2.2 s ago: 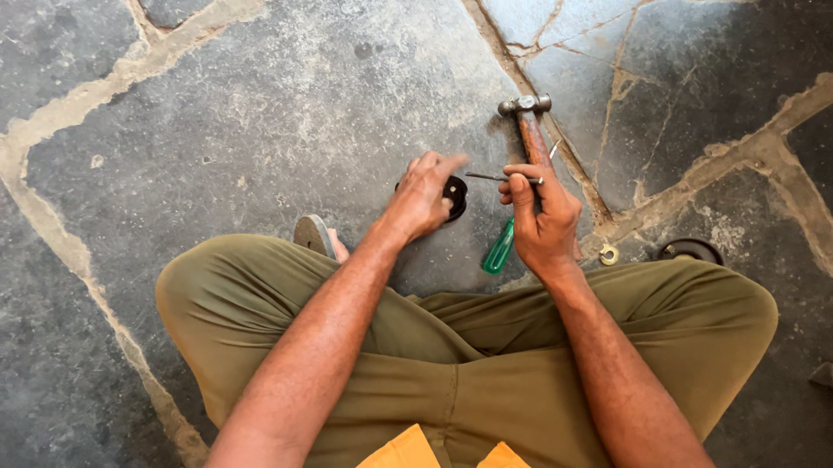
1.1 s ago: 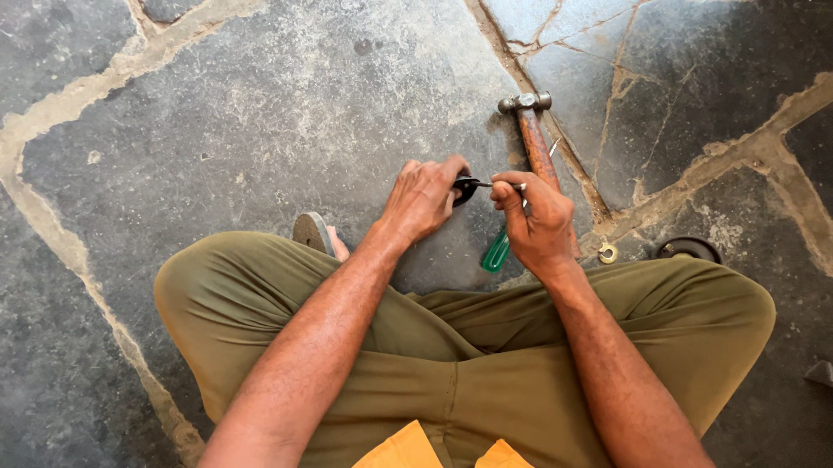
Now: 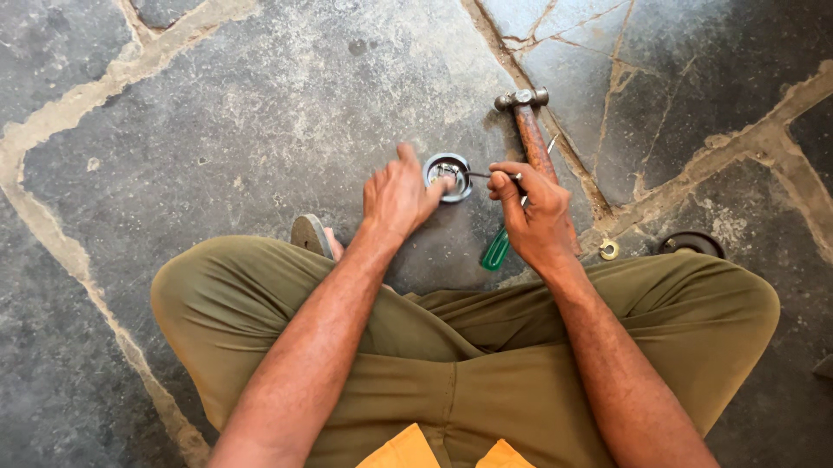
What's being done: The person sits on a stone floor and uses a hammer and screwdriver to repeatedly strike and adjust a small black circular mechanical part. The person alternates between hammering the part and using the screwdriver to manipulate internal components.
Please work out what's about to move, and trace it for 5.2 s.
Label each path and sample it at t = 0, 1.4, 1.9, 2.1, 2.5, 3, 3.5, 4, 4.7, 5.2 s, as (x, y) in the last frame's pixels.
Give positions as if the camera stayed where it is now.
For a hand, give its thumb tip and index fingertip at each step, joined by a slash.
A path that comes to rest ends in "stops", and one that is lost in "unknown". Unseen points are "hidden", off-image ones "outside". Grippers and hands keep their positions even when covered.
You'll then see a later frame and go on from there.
ball-peen hammer with wooden handle: (536, 149) (536, 149) (536, 149) (536, 149) (536, 149) (536, 150) (535, 143) (517, 227) (602, 224) (536, 212)
thin metal punch rod: (493, 175) (483, 193) (478, 194) (471, 190) (469, 191) (455, 177) (459, 172) stops
left hand: (445, 185)/(406, 165) (445, 195)/(450, 164) (445, 190)/(455, 156) (444, 186)/(452, 152) (469, 207)/(474, 179) (459, 194)/(451, 188) (463, 192)/(454, 187) stops
right hand: (496, 173)/(495, 167) (484, 185)/(487, 185) (473, 193)/(478, 188) (466, 191)/(472, 185) (461, 194)/(470, 187) (507, 166)/(523, 150) (529, 168)/(550, 140) (524, 264)/(544, 209) (555, 268)/(612, 198) (534, 263)/(570, 197)

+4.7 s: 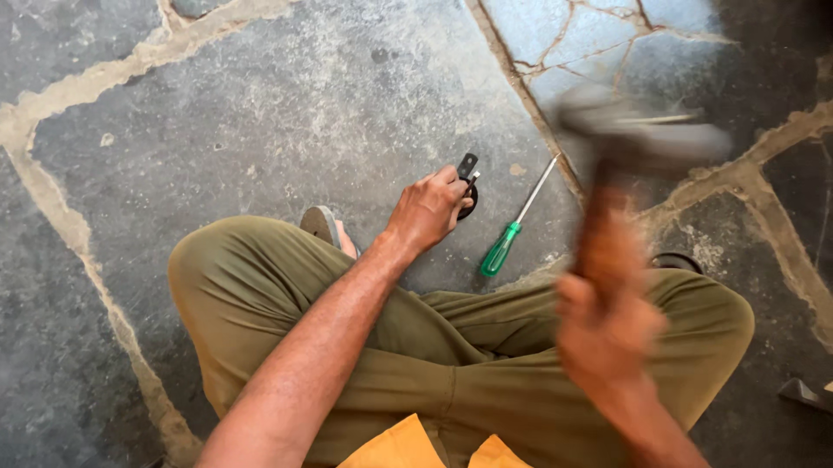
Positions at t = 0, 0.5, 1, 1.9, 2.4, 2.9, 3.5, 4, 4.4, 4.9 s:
ball-peen hammer with wooden handle: (607, 227) (543, 217) (711, 240) (504, 190) (509, 176) (536, 171) (646, 176) (549, 243) (543, 241) (558, 238)
black circular part with mounting tab: (458, 198) (460, 199) (457, 199) (454, 212) (469, 199) (486, 202) stops
thin metal punch rod: (469, 185) (467, 184) (470, 184) (439, 149) (459, 171) (461, 184) (458, 186) (467, 200) (469, 200) (474, 195)
left hand: (469, 202)/(457, 200) (468, 201)/(455, 199) (469, 203)/(457, 200) (452, 169)/(446, 160) (468, 192)/(465, 180) (473, 195)/(466, 183) (469, 199)/(465, 191) (477, 206)/(467, 200) stops
right hand: (559, 267)/(614, 206) (536, 266)/(573, 206) (601, 286)/(675, 221) (475, 213)/(502, 195) (485, 206)/(516, 181) (506, 185)/(531, 178) (602, 188)/(625, 174) (518, 280)/(570, 223) (516, 278)/(561, 221) (528, 277)/(575, 221)

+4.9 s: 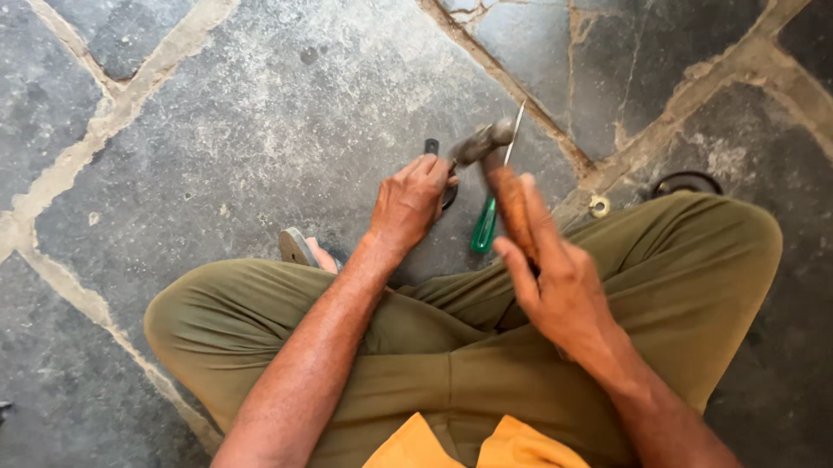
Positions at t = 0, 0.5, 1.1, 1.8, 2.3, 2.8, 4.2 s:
ball-peen hammer with wooden handle: (514, 208) (604, 226) (590, 215) (542, 204) (485, 215) (487, 209) (498, 148)
black circular part with mounting tab: (440, 187) (440, 187) (440, 187) (440, 187) (440, 187) (440, 187) (417, 184)
thin metal punch rod: (448, 172) (451, 175) (449, 170) (437, 169) (431, 176) (431, 174) (452, 204)
left hand: (453, 182)/(445, 174) (454, 181)/(447, 174) (451, 181)/(442, 173) (442, 173)/(434, 165) (442, 176)/(433, 173) (437, 177)/(432, 170) (408, 170)/(406, 162)
right hand: (505, 251)/(535, 181) (557, 269)/(647, 202) (533, 245)/(606, 174) (522, 240)/(568, 168) (483, 256)/(510, 188) (485, 241)/(517, 171) (470, 227)/(479, 228)

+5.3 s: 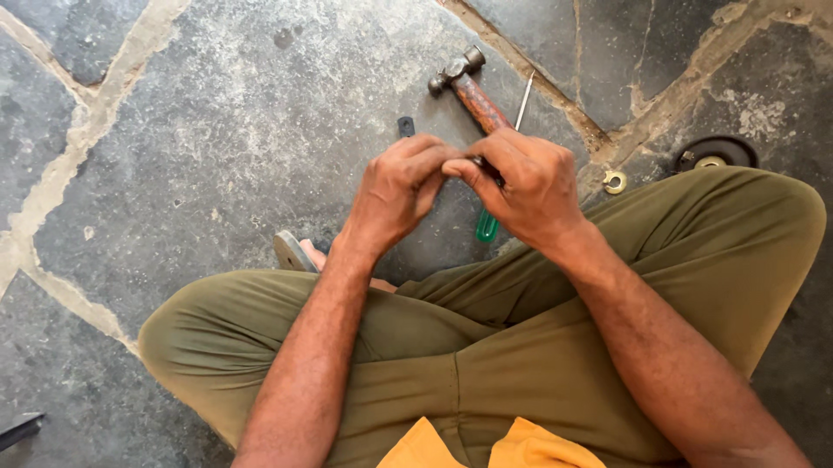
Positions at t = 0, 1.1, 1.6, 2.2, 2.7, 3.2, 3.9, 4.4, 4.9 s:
ball-peen hammer with wooden handle: (495, 126) (586, 128) (485, 212) (521, 198) (531, 198) (524, 211) (483, 218) (626, 247) (525, 199)
thin metal punch rod: (458, 164) (430, 151) (422, 158) (416, 166) (413, 160) (418, 163) (425, 162) (429, 162) (404, 151)
left hand: (450, 167)/(452, 158) (442, 159)/(426, 153) (435, 162)/(423, 157) (436, 168)/(420, 159) (430, 171)/(414, 165) (433, 170)/(420, 165) (434, 170)/(424, 157) (438, 167)/(423, 165) (424, 157)/(413, 153)
right hand: (457, 157)/(477, 146) (551, 175)/(569, 139) (485, 241)/(499, 183) (515, 230)/(539, 170) (522, 232)/(548, 171) (517, 251)/(543, 180) (488, 255)/(505, 195) (528, 270)/(570, 186) (519, 230)/(544, 167)

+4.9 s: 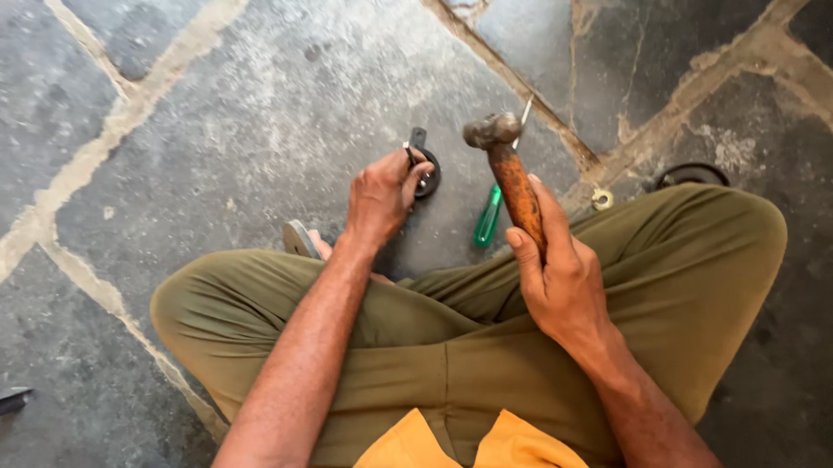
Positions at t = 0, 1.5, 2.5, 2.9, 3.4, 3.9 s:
ball-peen hammer with wooden handle: (519, 198) (498, 163) (494, 139) stops
thin metal punch rod: (413, 160) (425, 163) (448, 184) (448, 172) (458, 161) (425, 144)
left hand: (430, 166)/(421, 162) (434, 172)/(420, 167) (406, 154)/(402, 156) (406, 151)/(403, 156) (429, 151)/(429, 141) (435, 151)/(428, 147)
right hand: (512, 228)/(537, 173) (493, 201)/(517, 144) (466, 192)/(478, 194) (481, 189)/(490, 187) (467, 157)/(482, 157) (486, 154)/(515, 128)

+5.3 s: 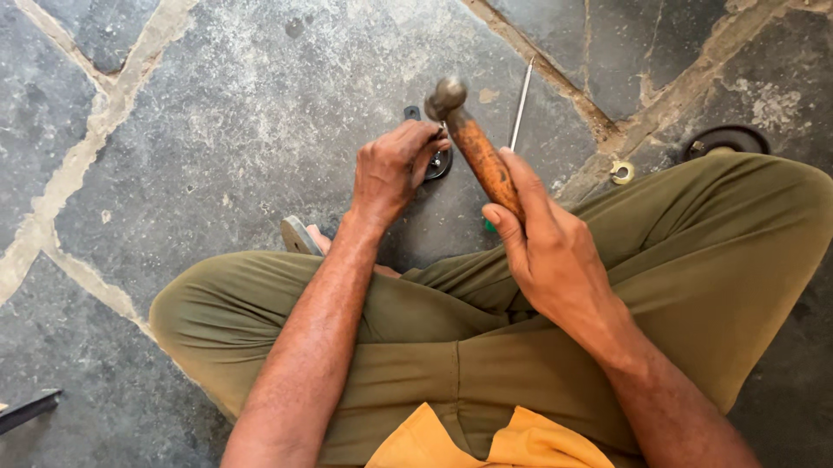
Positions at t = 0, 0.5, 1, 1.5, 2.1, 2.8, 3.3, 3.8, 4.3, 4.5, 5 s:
ball-peen hammer with wooden handle: (487, 166) (505, 169) (487, 175) (492, 184) (533, 173) (535, 169) (549, 160) (543, 164) (548, 163) (577, 164) (566, 191)
black circular part with mounting tab: (428, 156) (428, 156) (428, 156) (428, 156) (294, 70) (453, 143) stops
thin metal punch rod: (436, 135) (439, 137) (430, 137) (429, 141) (233, 70) (341, 92) (426, 109) (445, 127) (449, 133) (451, 133) (457, 133)
left hand: (446, 143)/(436, 132) (447, 144)/(439, 132) (441, 142)/(432, 134) (438, 146)/(434, 135) (259, 69)/(276, 72) (461, 143)/(431, 128) (439, 117)/(446, 110) (466, 132)/(457, 120) (464, 135)/(459, 124) (466, 136)/(459, 124) (471, 138)/(463, 127)
right hand: (491, 209)/(510, 148) (506, 218)/(530, 157) (498, 220)/(518, 162) (499, 219)/(515, 161) (532, 199)/(531, 162) (535, 182)/(525, 156) (549, 176)/(537, 150) (544, 178)/(533, 154) (545, 192)/(549, 148) (568, 208)/(585, 152) (554, 238)/(593, 166)

